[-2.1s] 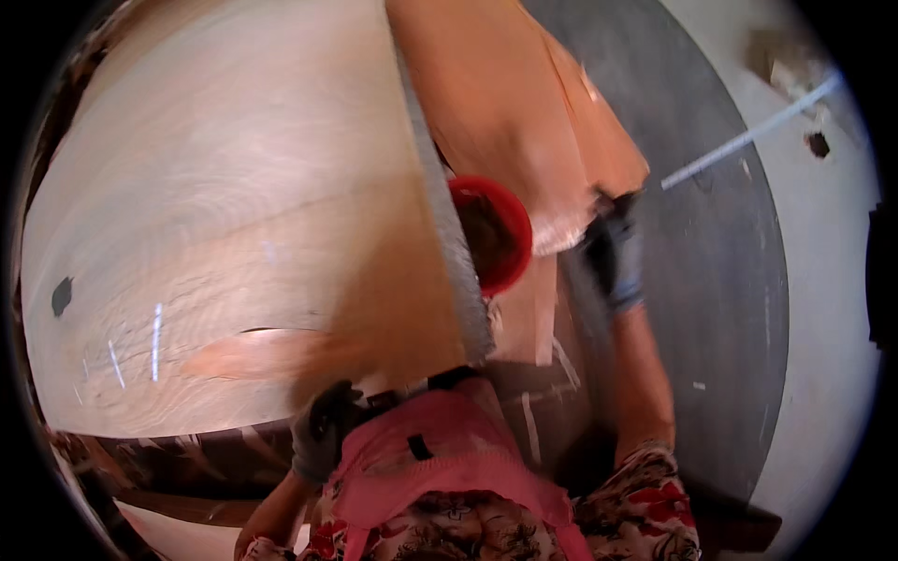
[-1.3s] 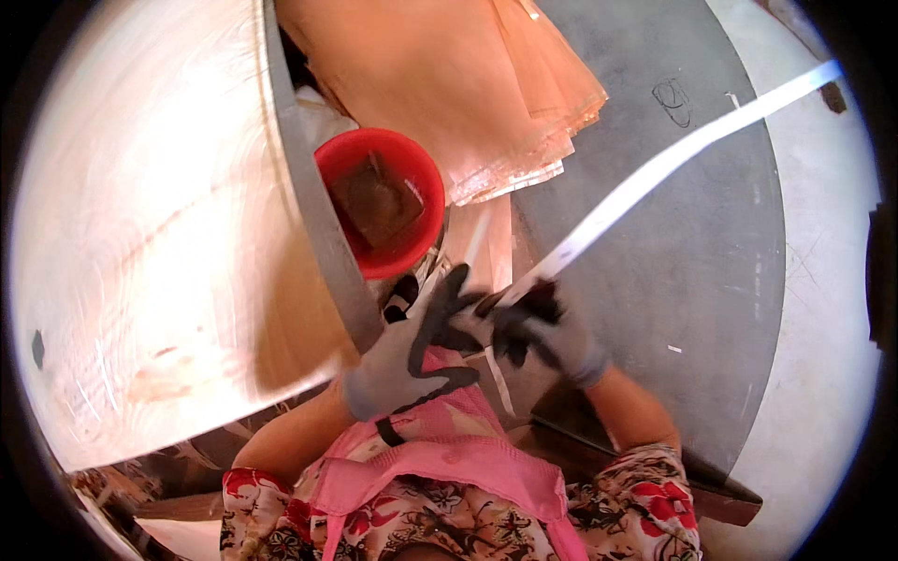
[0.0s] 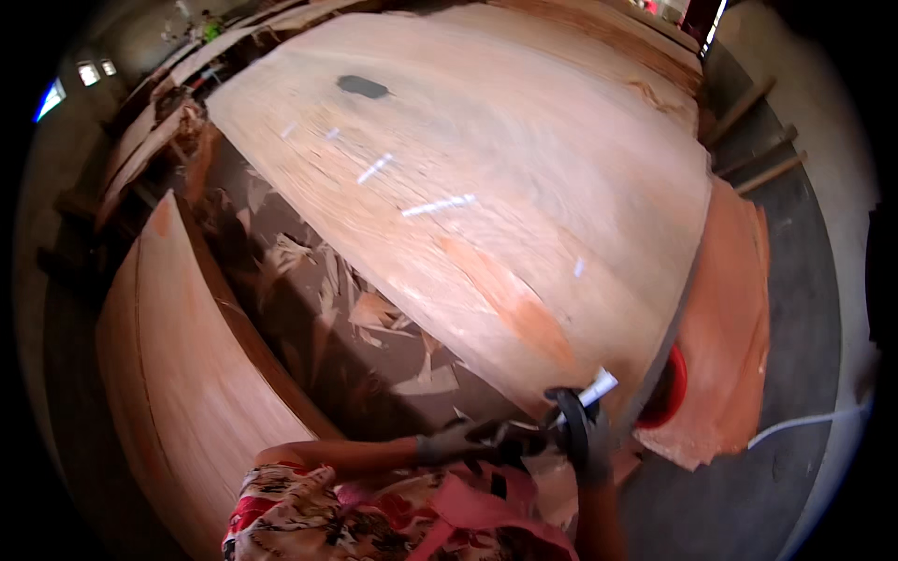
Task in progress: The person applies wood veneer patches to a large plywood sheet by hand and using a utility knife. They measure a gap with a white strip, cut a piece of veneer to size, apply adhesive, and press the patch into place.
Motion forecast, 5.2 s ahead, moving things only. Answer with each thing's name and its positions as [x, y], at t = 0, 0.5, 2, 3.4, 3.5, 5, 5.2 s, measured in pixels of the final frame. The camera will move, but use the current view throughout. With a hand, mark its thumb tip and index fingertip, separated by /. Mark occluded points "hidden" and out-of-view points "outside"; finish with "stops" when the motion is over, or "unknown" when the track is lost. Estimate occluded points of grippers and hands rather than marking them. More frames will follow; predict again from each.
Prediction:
black utility knife: [578, 407] [550, 420] [657, 431] [538, 449] [540, 451] [585, 267] [525, 236]
short white paper tape strip: [586, 394] [543, 413] [643, 394] [525, 447] [522, 452] [477, 352] [434, 287]
left hand: [498, 447]/[509, 428] [520, 398]/[531, 387] [641, 380]/[636, 373] [516, 442]/[515, 436] [516, 440]/[514, 435] [465, 360]/[475, 351] [429, 289]/[434, 298]
right hand: [565, 398]/[552, 399] [534, 431]/[525, 434] [655, 418]/[648, 415] [529, 462]/[523, 436] [527, 463]/[521, 440] [570, 264]/[575, 237] [515, 240]/[520, 210]

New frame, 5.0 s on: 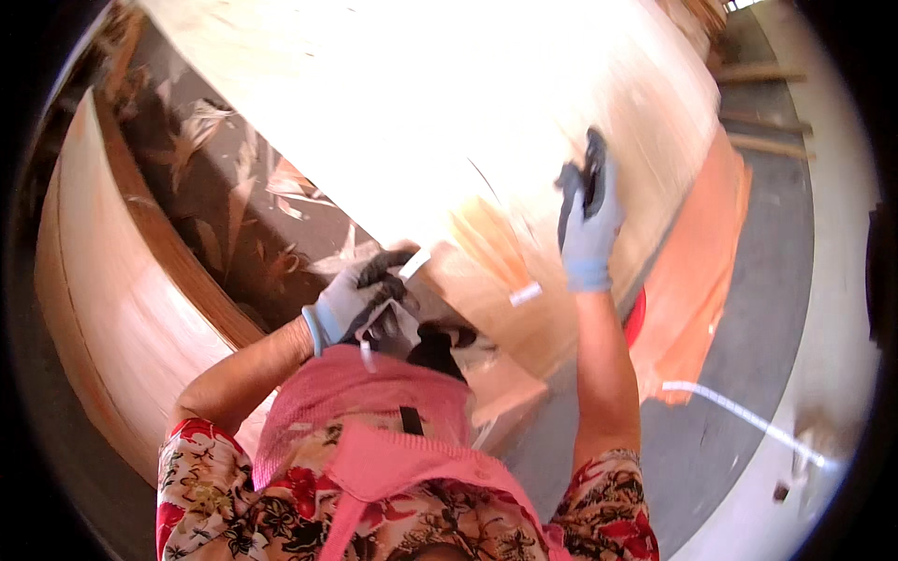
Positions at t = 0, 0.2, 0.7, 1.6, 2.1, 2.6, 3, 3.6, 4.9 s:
black utility knife: [586, 180] [507, 111] [318, 63] [335, 104] [460, 127] [410, 170] [454, 129] [386, 80] [545, 143]
short white paper tape strip: [410, 266] [354, 168] [385, 192] [444, 237] [446, 247] [448, 257] [445, 242] hidden [306, 391]
left hand: [391, 280]/[407, 264] [346, 172]/[353, 183] [358, 114]/[360, 135] [425, 241]/[426, 237] [479, 216]/[473, 230] [440, 265]/[442, 268] [426, 252]/[435, 242] [436, 166]/[430, 177] [293, 382]/[299, 406]
right hand: [566, 168]/[583, 133] [490, 113]/[507, 70] [329, 66]/[312, 32] [346, 100]/[334, 76] [474, 134]/[479, 93] [427, 171]/[417, 133] [463, 135]/[461, 103] [397, 91]/[389, 59] [558, 153]/[559, 120]

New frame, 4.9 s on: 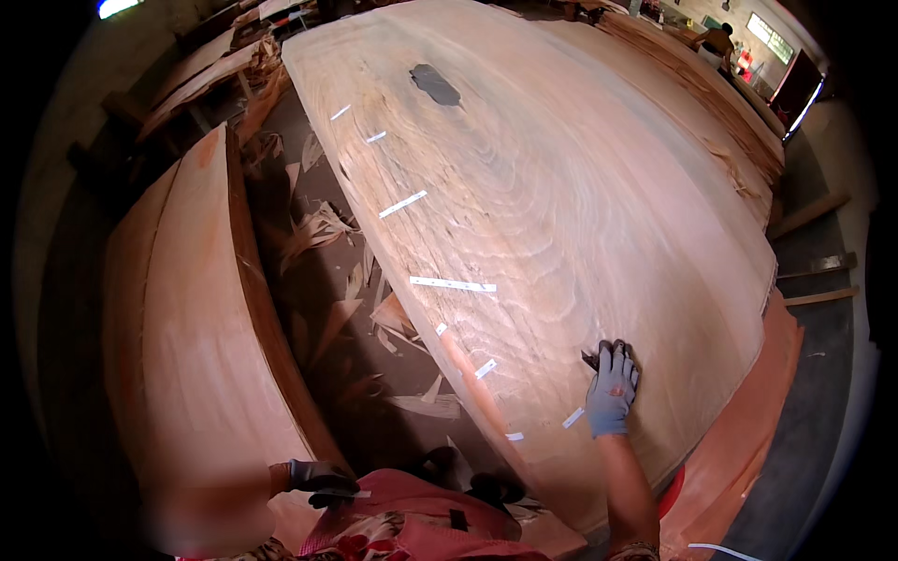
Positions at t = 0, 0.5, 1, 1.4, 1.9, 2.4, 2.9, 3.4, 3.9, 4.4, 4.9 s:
black utility knife: [595, 360] [614, 354] [620, 355] [622, 353] [621, 336] [357, 167] [401, 113] [378, 121] [386, 120] [375, 85] [380, 89]
short white paper tape strip: [359, 494] [290, 505] [299, 502] [307, 500] [259, 374] [313, 157] [374, 130] [374, 110] [356, 110] [367, 80] [355, 67]
left hand: [353, 485]/[349, 501] [343, 513]/[321, 518] [345, 514]/[324, 516] [301, 482]/[301, 489] [252, 331]/[263, 340] [298, 154]/[318, 148] [352, 142]/[359, 145] [357, 115]/[359, 123] [345, 112]/[347, 115] [363, 82]/[363, 88] [350, 69]/[353, 74]
right hand: [603, 369]/[611, 341] [616, 366]/[624, 336] [623, 363]/[629, 335] [624, 362]/[630, 336] [614, 334]/[628, 316] [340, 170]/[336, 185] [382, 114]/[380, 117] [383, 123]/[383, 104] [379, 126]/[382, 111] [378, 83]/[377, 71] [377, 89]/[376, 82]

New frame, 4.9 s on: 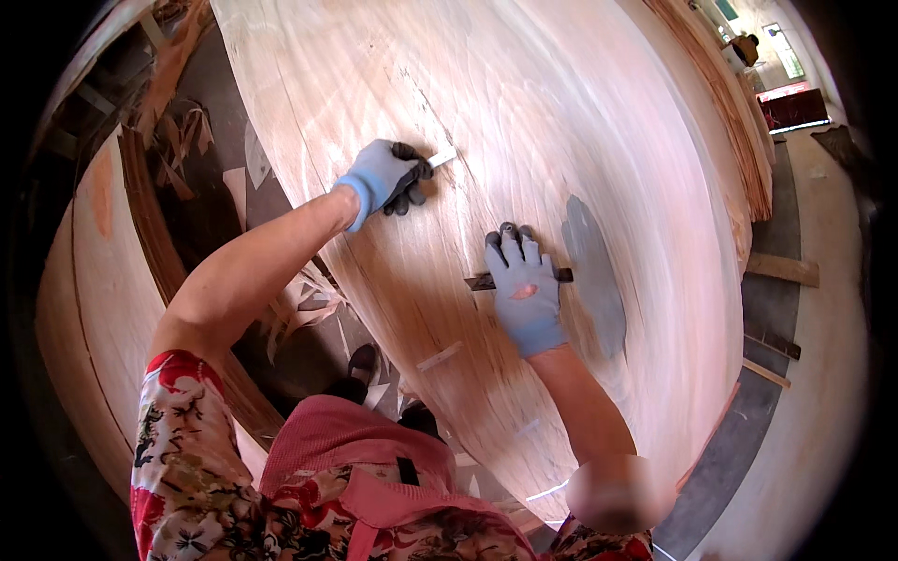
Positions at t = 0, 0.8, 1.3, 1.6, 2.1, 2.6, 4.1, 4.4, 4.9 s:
black utility knife: [518, 279] [480, 185] [458, 149] [451, 150] [457, 152] [451, 154] outside outside outside
short white paper tape strip: [441, 158] [424, 111] hidden hidden hidden hidden hidden hidden hidden
left hand: [431, 166]/[433, 175] [415, 110]/[414, 123] [406, 103]/[397, 117] [407, 68]/[400, 80] [406, 82]/[418, 52] unknown
right hand: [507, 269]/[496, 231] [466, 182]/[447, 153] [448, 147]/[431, 121] [435, 144]/[422, 120] [441, 146]/[428, 120] [435, 143]/[420, 118] outside outside outside

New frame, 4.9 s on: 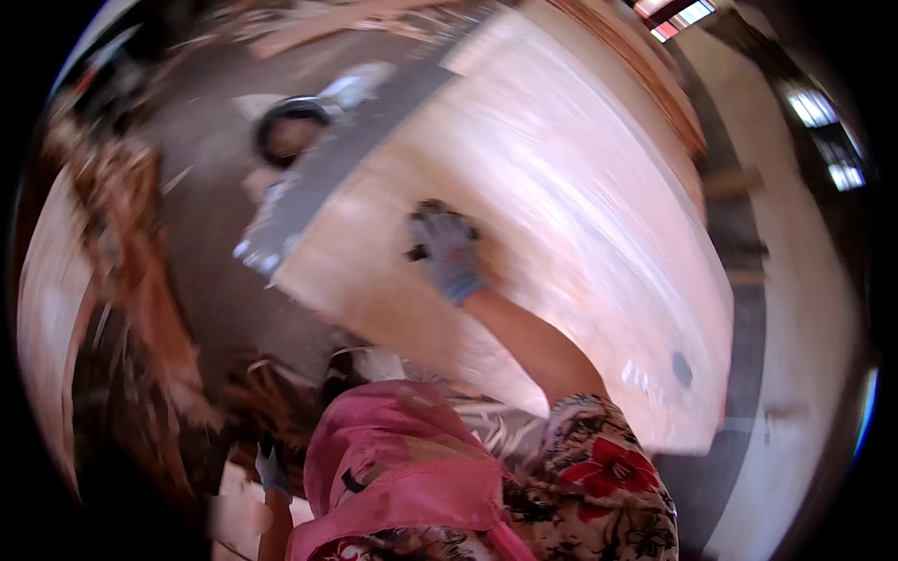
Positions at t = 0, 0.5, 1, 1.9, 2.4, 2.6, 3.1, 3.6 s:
black utility knife: [438, 244] [414, 252] hidden hidden hidden hidden [443, 186] [429, 195]
long orange veneer offcut: [157, 316] [157, 316] [157, 316] [148, 307] [162, 271] [142, 257] [152, 212] [401, 86]
left hand: [277, 442]/[268, 428] [226, 387]/[232, 383] [187, 336]/[184, 334] [173, 307]/[157, 302] [176, 299]/[167, 291] [136, 257]/[137, 248] [119, 165]/[123, 148] outside
right hand: [431, 241]/[423, 221] [397, 245]/[397, 210] [421, 174]/[437, 154] [437, 183]/[465, 169] [485, 189]/[507, 177] [464, 191]/[486, 172] [434, 185]/[445, 170] [425, 189]/[433, 170]

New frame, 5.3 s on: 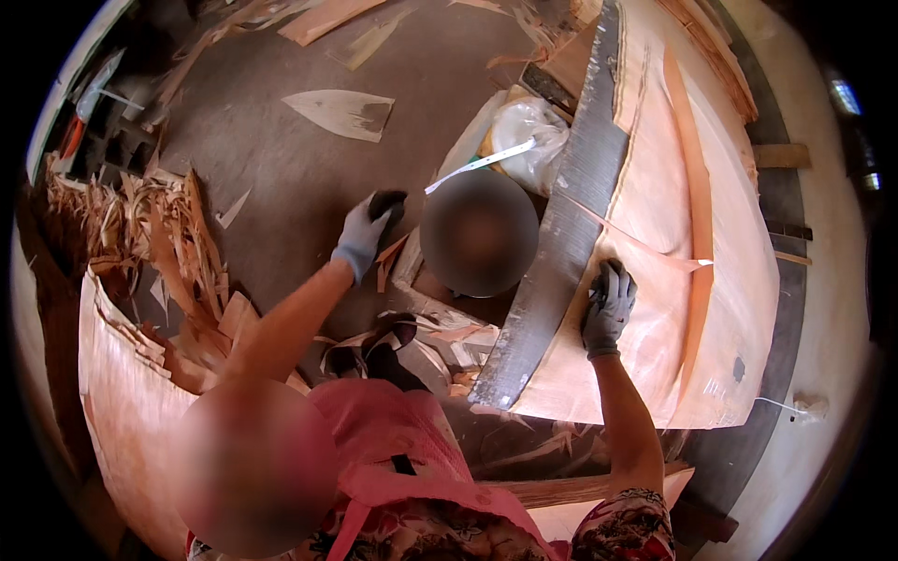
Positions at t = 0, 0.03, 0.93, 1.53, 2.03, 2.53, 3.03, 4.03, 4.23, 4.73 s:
black utility knife: [599, 290] [595, 286] [587, 285] [362, 374] [324, 354] [358, 332] [422, 349] [610, 269] [530, 240] [485, 218]
perforated white tape strip: hidden hidden hidden [328, 441] [291, 371] [324, 378] [359, 386] [522, 190] [526, 201] [410, 241]
long perforated white tape: [480, 163] [480, 163] [378, 312] [469, 270] stops
left hand: [388, 206]/[394, 192] [399, 191]/[405, 178] [328, 370]/[331, 359] [267, 466]/[267, 458] [319, 422]/[321, 411] [276, 378]/[283, 360] [295, 378]/[329, 393] [452, 216]/[442, 213] [455, 221]/[440, 216] [329, 269]/[331, 272]
right hand: [596, 284]/[602, 258] [597, 283]/[601, 257] [579, 276]/[588, 246] [363, 390]/[339, 378] [311, 369]/[305, 371] [334, 348]/[329, 344] [400, 358]/[394, 340] [613, 257]/[622, 260] [523, 229]/[517, 224] [470, 220]/[488, 219]

